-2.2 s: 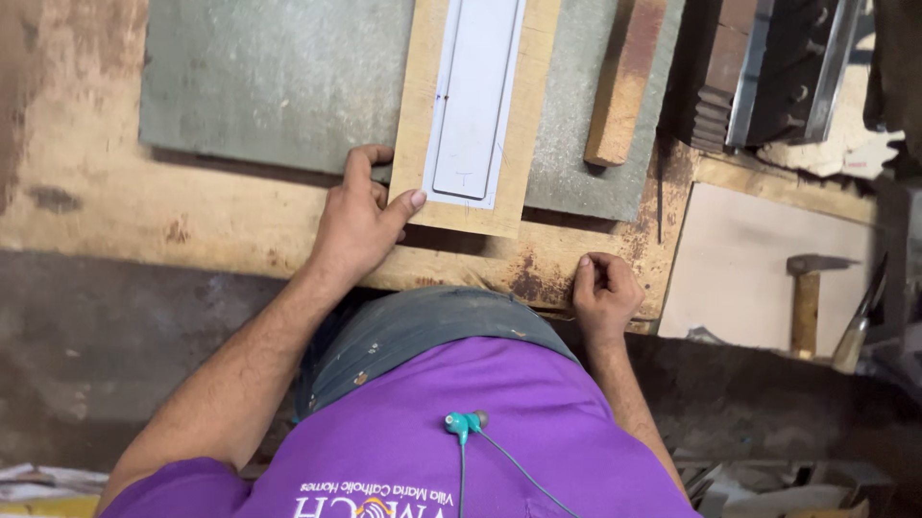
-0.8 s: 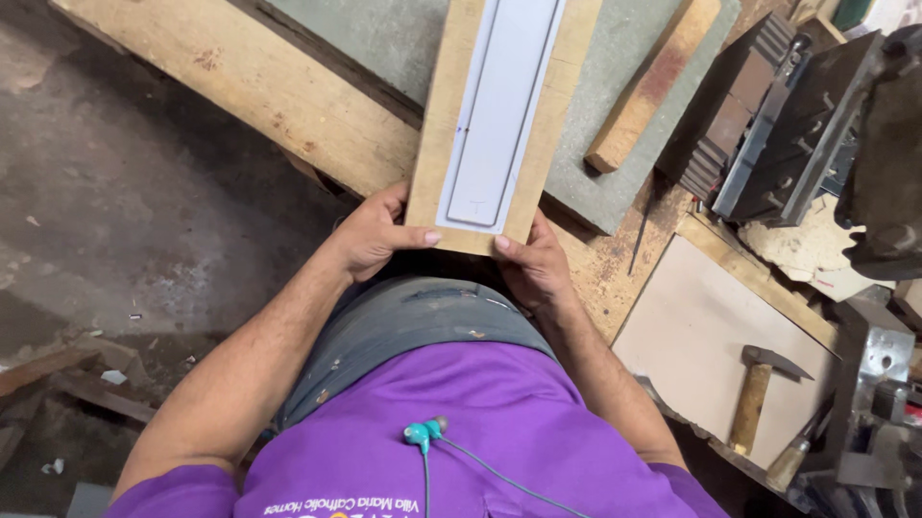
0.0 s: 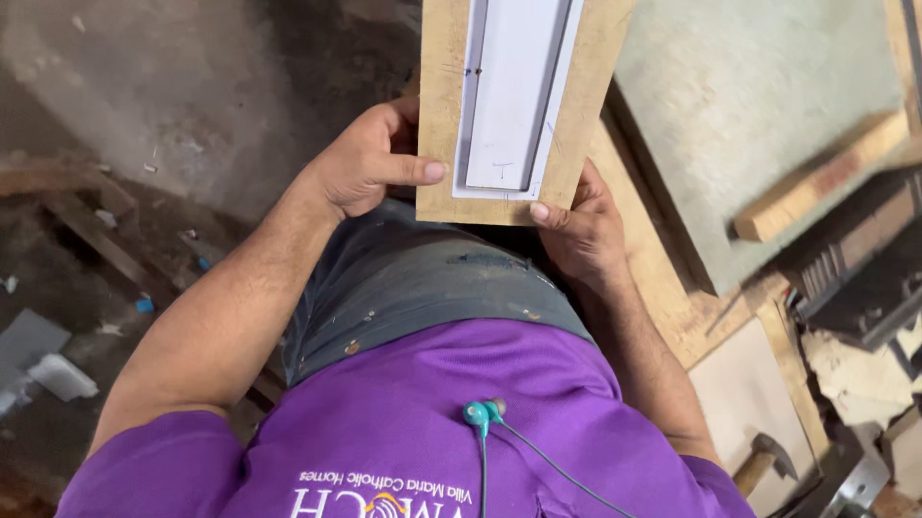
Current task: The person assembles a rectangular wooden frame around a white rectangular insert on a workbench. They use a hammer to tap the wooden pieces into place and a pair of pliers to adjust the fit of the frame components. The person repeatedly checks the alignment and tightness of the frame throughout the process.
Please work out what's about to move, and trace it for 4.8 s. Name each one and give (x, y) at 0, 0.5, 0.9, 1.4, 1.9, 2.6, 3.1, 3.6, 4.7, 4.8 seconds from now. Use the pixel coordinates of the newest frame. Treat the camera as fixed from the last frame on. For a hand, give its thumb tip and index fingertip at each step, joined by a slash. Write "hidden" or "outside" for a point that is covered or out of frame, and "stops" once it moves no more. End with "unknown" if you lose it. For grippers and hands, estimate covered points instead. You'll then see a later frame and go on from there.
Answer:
wooden board with white rectangular insert: (520, 58) outside outside outside outside outside outside outside outside outside
left hand: (440, 172)/(459, 122) (83, 40)/(112, 2) outside outside outside outside outside outside outside outside
right hand: (533, 204)/(539, 148) (221, 41)/(220, 5) outside outside outside outside outside outside outside outside

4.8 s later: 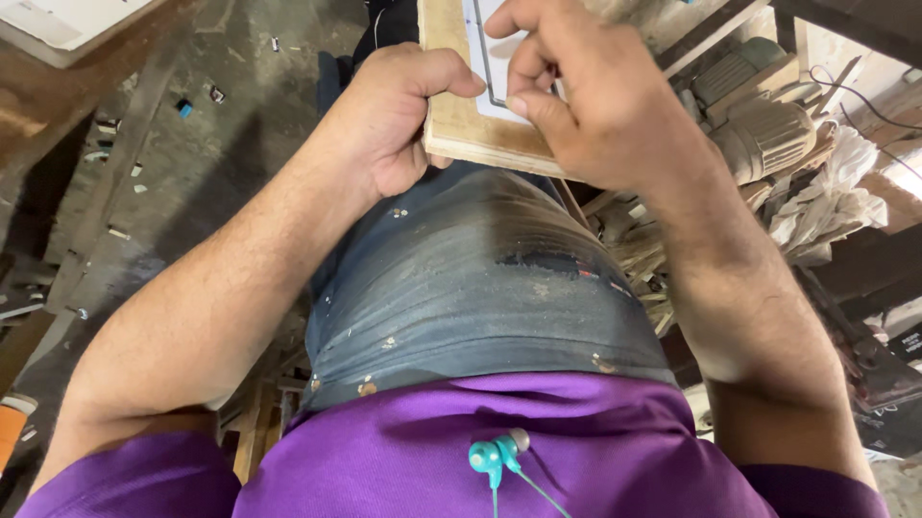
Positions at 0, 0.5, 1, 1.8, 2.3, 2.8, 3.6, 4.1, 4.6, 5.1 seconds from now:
wooden board with white rectangular insert: (497, 43) (483, 19) (509, 73) (564, 241) (509, 408) outside outside outside outside outside
left hand: (468, 73)/(487, 73) (452, 59)/(474, 62) (483, 124)/(497, 124) (529, 259)/(530, 255) (447, 425)/(468, 402) outside outside outside outside/(438, 512) outside/(428, 514)
right hand: (518, 86)/(510, 37) (501, 82)/(496, 21) (523, 154)/(512, 111) (574, 303)/(573, 285) (445, 428)/(458, 400) outside outside outside outside outside

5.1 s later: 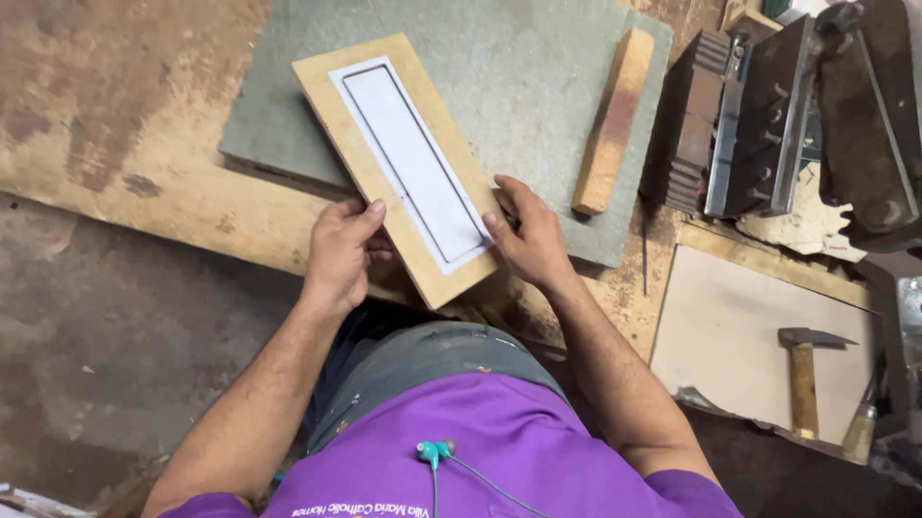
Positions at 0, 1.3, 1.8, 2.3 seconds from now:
right hand: (490, 215)/(502, 179) (472, 167)/(481, 159) (472, 172)/(482, 168) (466, 171)/(477, 166)

